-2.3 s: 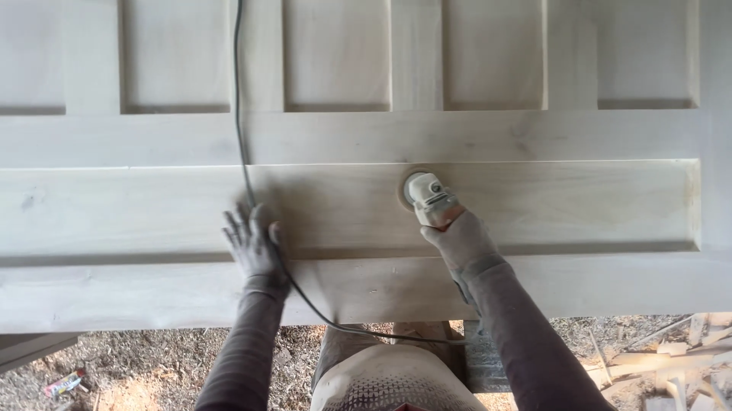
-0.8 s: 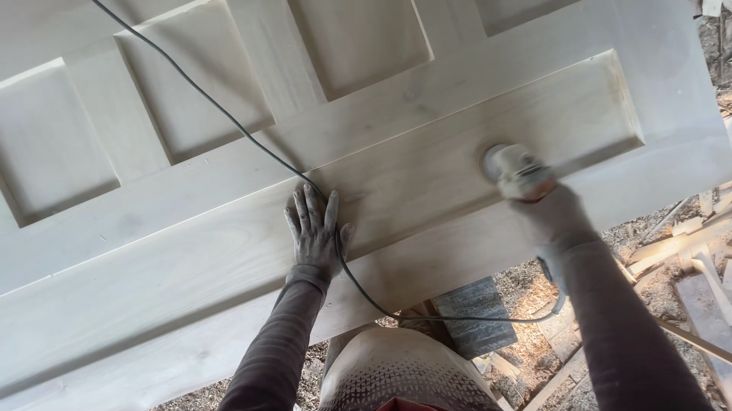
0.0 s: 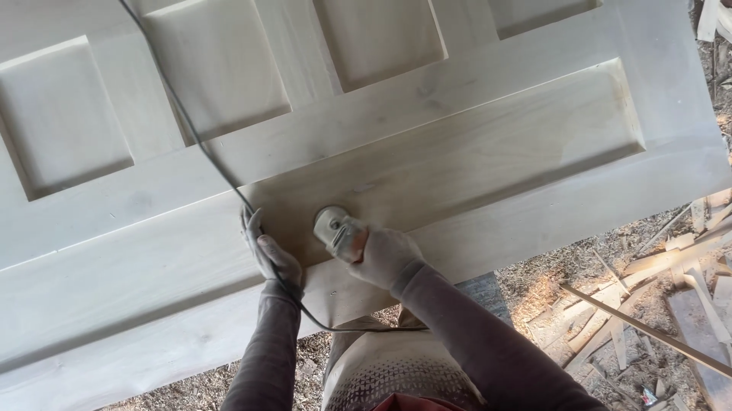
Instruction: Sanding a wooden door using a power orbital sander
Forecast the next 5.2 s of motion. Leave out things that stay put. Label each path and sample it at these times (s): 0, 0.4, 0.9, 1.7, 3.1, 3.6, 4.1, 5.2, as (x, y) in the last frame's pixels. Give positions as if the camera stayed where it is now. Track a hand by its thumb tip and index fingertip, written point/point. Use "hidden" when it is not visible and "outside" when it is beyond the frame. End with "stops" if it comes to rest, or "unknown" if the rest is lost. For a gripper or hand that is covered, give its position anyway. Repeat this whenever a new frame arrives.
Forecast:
corded power sander: (340, 233) (419, 213) (530, 164) (332, 212) (588, 132) (484, 173) (578, 161) (407, 195)
left hand: (261, 240)/(263, 210) (342, 215)/(322, 186) (368, 205)/(352, 174) (282, 216)/(261, 192) (438, 180)/(430, 146) (399, 186)/(390, 153) (404, 191)/(390, 154) (368, 187)/(362, 159)
right hand: (348, 259)/(364, 249) (424, 238)/(443, 224) (512, 195)/(534, 190) (350, 239)/(359, 226) (561, 155)/(573, 160) (485, 196)/(493, 189) (564, 191)/(580, 180) (418, 221)/(430, 204)

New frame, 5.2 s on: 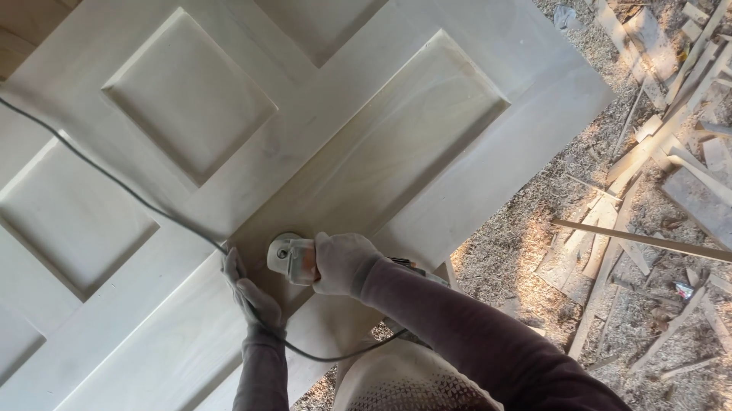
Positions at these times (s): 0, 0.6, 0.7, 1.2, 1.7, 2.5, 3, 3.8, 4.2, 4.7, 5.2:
corded power sander: (295, 258) (395, 126) (408, 110) (470, 85) (475, 125) (321, 271) (269, 291) (445, 91) (317, 208) (160, 356) outside
left hand: (244, 277)/(238, 245) (349, 224)/(326, 189) (354, 215)/(333, 181) (356, 212)/(335, 179) (353, 214)/(333, 183) (225, 331)/(217, 294) (234, 317)/(203, 302) (318, 241)/(296, 214) (274, 294)/(265, 266) outside outside
right hand: (315, 280)/(325, 254) (409, 153)/(407, 134) (422, 140)/(424, 127) (458, 121)/(476, 113) (460, 159)/(480, 152) (323, 298)/(340, 280) (283, 312)/(296, 298) (433, 126)/(452, 118) (317, 245)/(338, 227) (172, 384)/(185, 361) outside/(138, 410)

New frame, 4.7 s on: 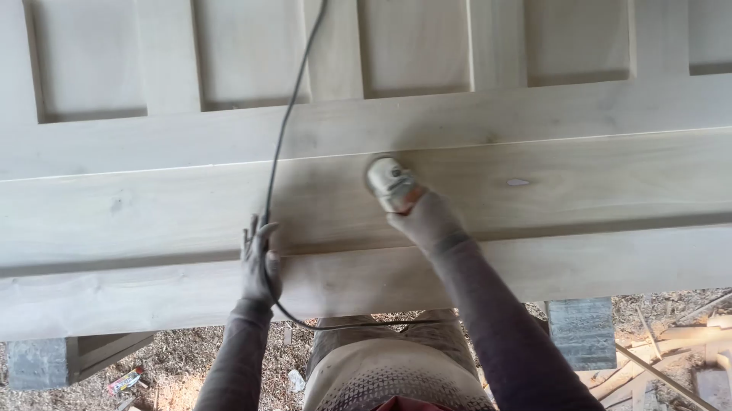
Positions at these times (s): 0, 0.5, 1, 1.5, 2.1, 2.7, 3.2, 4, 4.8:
corded power sander: (393, 186) (312, 201) (495, 177) (650, 170) (569, 196) (355, 224) (508, 219) outside (602, 173)
left hand: (275, 254)/(280, 226) (251, 240)/(240, 214) (415, 216)/(405, 177) (475, 208)/(470, 169) (454, 202)/(449, 169) (271, 211)/(268, 188) (414, 229)/(410, 189) (540, 209)/(548, 172) (554, 208)/(547, 160)
right hand: (389, 215)/(404, 206) (322, 227)/(336, 213) (487, 208)/(508, 196) (630, 190)/(641, 197) (540, 218)/(560, 216) (363, 248)/(376, 243) (497, 243)/(510, 238) (729, 226)/outside (609, 201)/(614, 192)

